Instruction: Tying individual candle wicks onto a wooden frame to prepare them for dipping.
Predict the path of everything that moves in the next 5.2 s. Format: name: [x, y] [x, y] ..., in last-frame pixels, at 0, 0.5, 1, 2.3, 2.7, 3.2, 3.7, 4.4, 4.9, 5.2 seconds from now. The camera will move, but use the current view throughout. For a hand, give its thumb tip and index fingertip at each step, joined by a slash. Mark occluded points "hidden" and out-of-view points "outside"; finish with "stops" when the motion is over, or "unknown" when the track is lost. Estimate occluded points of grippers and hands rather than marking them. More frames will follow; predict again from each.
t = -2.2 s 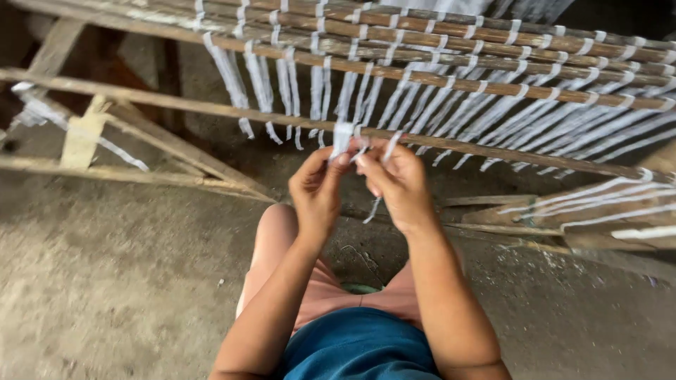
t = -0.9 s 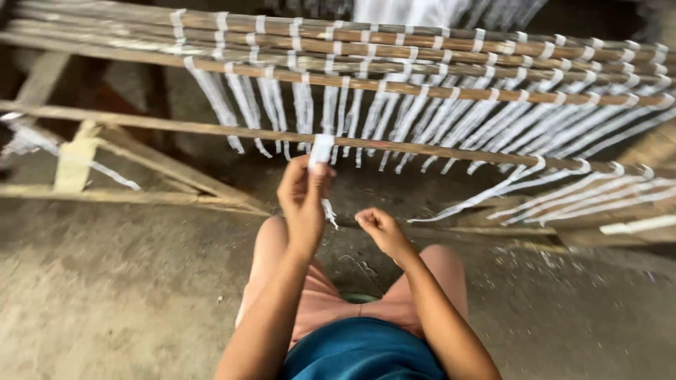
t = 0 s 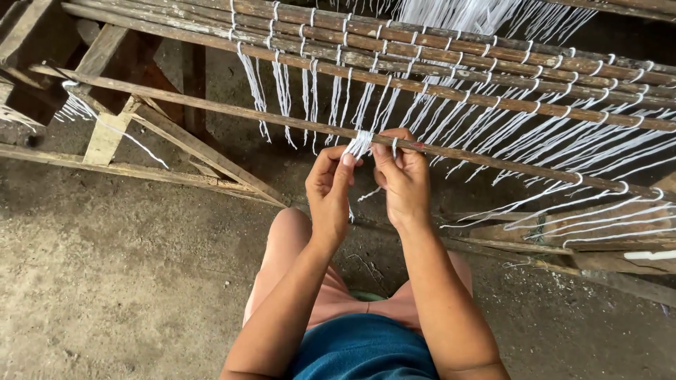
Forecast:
bunch of white wicks: [357, 148] [352, 147] [353, 149] [343, 145] [341, 146] [341, 148] [341, 144] [304, 141] [304, 144] [305, 139]
left hand: [349, 156]/[358, 155] [351, 154]/[356, 154] [351, 155]/[356, 157] [348, 154]/[346, 149] [350, 153]/[347, 148] [345, 158]/[343, 153] [330, 152]/[337, 150] [314, 149]/[310, 149] [319, 156]/[318, 149] [313, 148]/[319, 149]
right hand: [376, 141]/[375, 141] [416, 155]/[388, 163] [517, 175]/[478, 181] [352, 155]/[356, 143] [419, 154]/[384, 157] [406, 171]/[368, 176] [351, 180]/[337, 184] [372, 149]/[362, 154] [339, 136]/[339, 142] [332, 135]/[334, 128]

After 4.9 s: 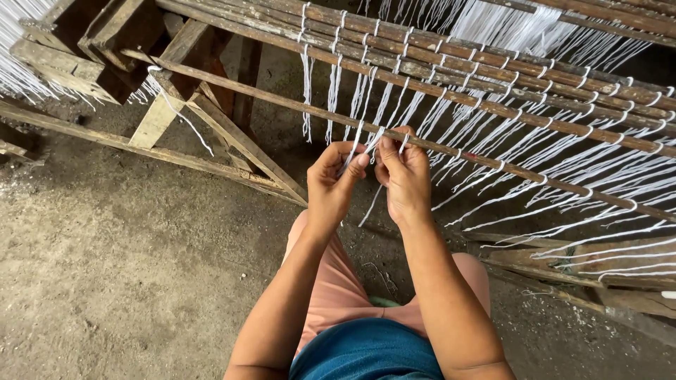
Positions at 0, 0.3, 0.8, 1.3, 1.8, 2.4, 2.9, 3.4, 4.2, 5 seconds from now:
bunch of white wicks: [355, 142] [357, 138] [331, 125] [337, 129] [337, 130] [329, 126] [328, 126] [320, 120] [280, 121] [255, 100]
left hand: [369, 155]/[367, 149] [363, 147]/[368, 148] [327, 125]/[333, 125] [339, 133]/[346, 137] [340, 136]/[345, 139] [324, 123]/[333, 127] [330, 130]/[336, 131] [315, 126]/[323, 122] [264, 140]/[275, 139] [241, 107]/[247, 111]
right hand: [386, 139]/[385, 144] [381, 137]/[383, 131] [390, 139]/[384, 142] [426, 136]/[376, 148] [373, 135]/[349, 155] [399, 139]/[358, 154] [412, 142]/[367, 153] [344, 196]/[341, 202] [278, 125]/[274, 125] [306, 128]/[302, 129]

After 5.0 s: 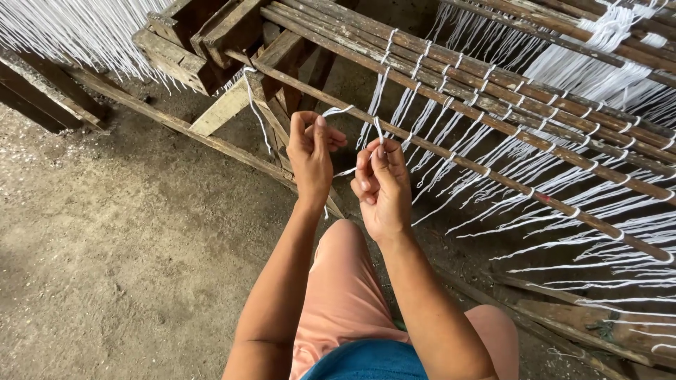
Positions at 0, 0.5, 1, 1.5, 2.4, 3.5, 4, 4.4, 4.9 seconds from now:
wooden rod with pink mark: [537, 194] [537, 194] [496, 158] [474, 139] [522, 126] stops
wooden rod with green tips: hidden hidden hidden [605, 46] [641, 57] hidden hidden hidden [559, 198]
thick bunch of white wicks: hidden hidden [572, 61] [572, 61] [572, 61] [617, 147] [561, 177] [529, 194] [478, 182]
right hand: [378, 146]/[372, 146] [350, 204]/[342, 199] outside outside outside unknown

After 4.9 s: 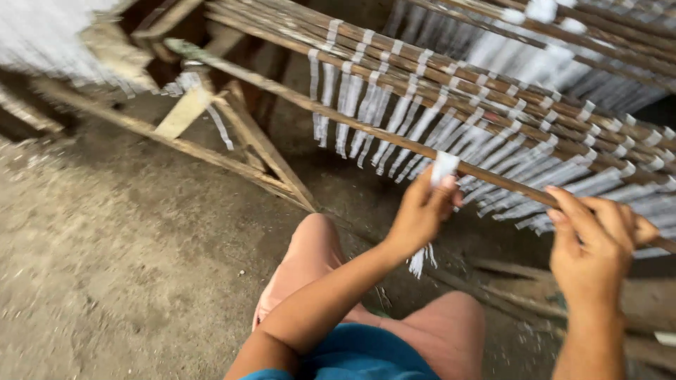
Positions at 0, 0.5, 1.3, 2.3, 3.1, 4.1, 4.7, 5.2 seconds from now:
wooden rod with green tips: [496, 180] [502, 189] [469, 172] stops
thick bunch of white wicks: [441, 174] [390, 178] [430, 189] [401, 181] [370, 167] [348, 159] [404, 173] [414, 175]
left hand: [451, 178]/[452, 188] [473, 193]/[478, 200] [460, 198]/[465, 202] [432, 192]/[435, 188] [412, 183]/[420, 187] [415, 179]/[419, 179] [422, 180]/[434, 186] [429, 186]/[431, 186]
right hand: [554, 205]/[552, 191] [554, 209]/[553, 195] [475, 195]/[468, 188] [464, 195]/[475, 186] [499, 197]/[474, 200] outside [613, 284]/[585, 279] [453, 219]/[445, 209]

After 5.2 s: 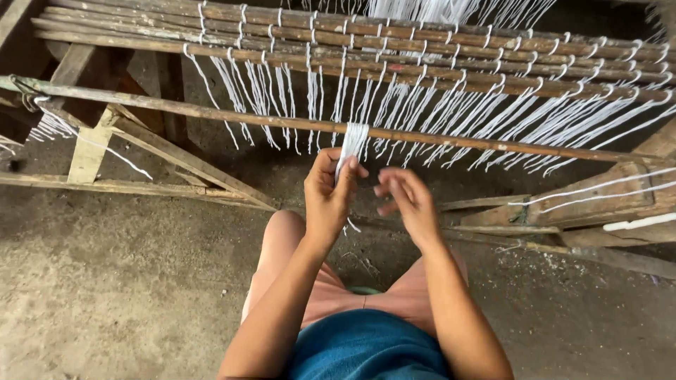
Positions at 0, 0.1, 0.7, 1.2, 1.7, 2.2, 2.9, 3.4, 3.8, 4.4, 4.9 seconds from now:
thick bunch of white wicks: [353, 146] [351, 147] [347, 147] [323, 143] [313, 143] [314, 142] [329, 147] [334, 145] [330, 147] [316, 140] [313, 143]
left hand: [354, 160]/[357, 159] [353, 163]/[356, 163] [339, 165]/[348, 167] [319, 162]/[326, 162] [312, 159]/[321, 164] [323, 154]/[323, 165] [323, 165]/[336, 162] [326, 166]/[335, 166] [325, 168]/[337, 166] [310, 158]/[320, 153] [315, 160]/[326, 158]
right hand: [394, 181]/[384, 173] [362, 162]/[363, 146] [396, 159]/[385, 149] [443, 153]/[439, 155] [451, 151]/[429, 159] [623, 165]/[609, 174] [399, 208]/[399, 211] [356, 145]/[351, 149] [364, 153]/[358, 150] [389, 144]/[386, 140] [399, 147]/[381, 158]

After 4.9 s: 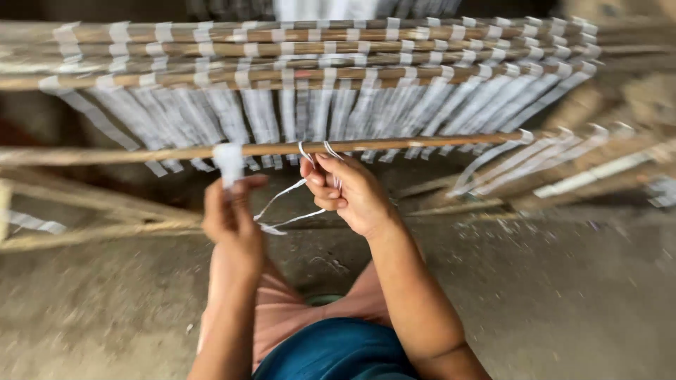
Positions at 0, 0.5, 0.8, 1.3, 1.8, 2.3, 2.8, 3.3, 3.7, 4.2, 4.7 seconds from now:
right hand: [320, 155]/[304, 170] [464, 144]/[443, 157] [454, 151]/[410, 165] [287, 202]/[280, 202] [278, 156]/[276, 157] [263, 163]/[258, 161] [399, 151]/[371, 162] [359, 183]/[342, 191] [267, 196]/[256, 188] [238, 164]/[236, 154] [269, 159]/[269, 154]

